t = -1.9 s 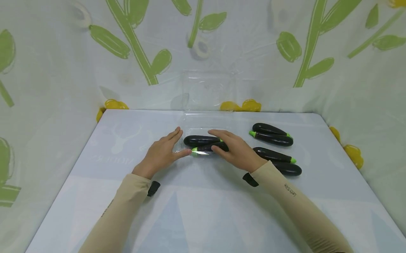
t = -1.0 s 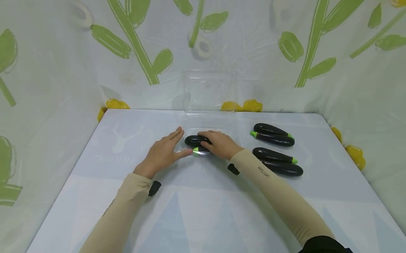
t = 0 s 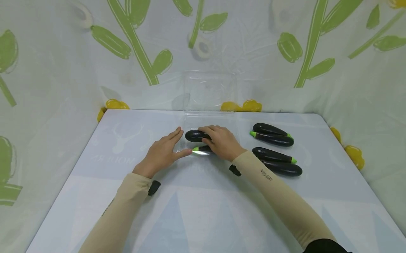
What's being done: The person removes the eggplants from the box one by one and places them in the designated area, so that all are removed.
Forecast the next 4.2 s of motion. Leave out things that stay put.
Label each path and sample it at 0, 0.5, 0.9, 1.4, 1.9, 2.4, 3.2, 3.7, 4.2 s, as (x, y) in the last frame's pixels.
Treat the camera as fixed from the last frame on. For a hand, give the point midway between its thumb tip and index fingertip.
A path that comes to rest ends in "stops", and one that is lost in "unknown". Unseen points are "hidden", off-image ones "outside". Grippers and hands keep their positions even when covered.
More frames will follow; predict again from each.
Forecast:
dark purple eggplant with green stem: (204, 136) (228, 125) (279, 127) (313, 141) (320, 149) stops
right hand: (199, 135) (226, 125) (277, 128) (310, 141) (318, 149) (317, 151) (317, 146) (300, 132) (253, 129)

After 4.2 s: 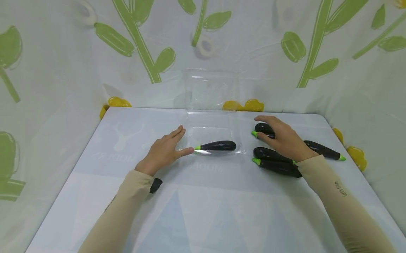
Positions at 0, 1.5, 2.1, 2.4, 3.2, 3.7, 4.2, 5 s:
dark purple eggplant with green stem: (217, 145) (215, 146) (215, 145) (213, 139) (231, 134) (266, 133) (301, 134) (327, 152)
right hand: (255, 128) (213, 146) (214, 145) (214, 139) (233, 136) (267, 135) (301, 137) (330, 154)

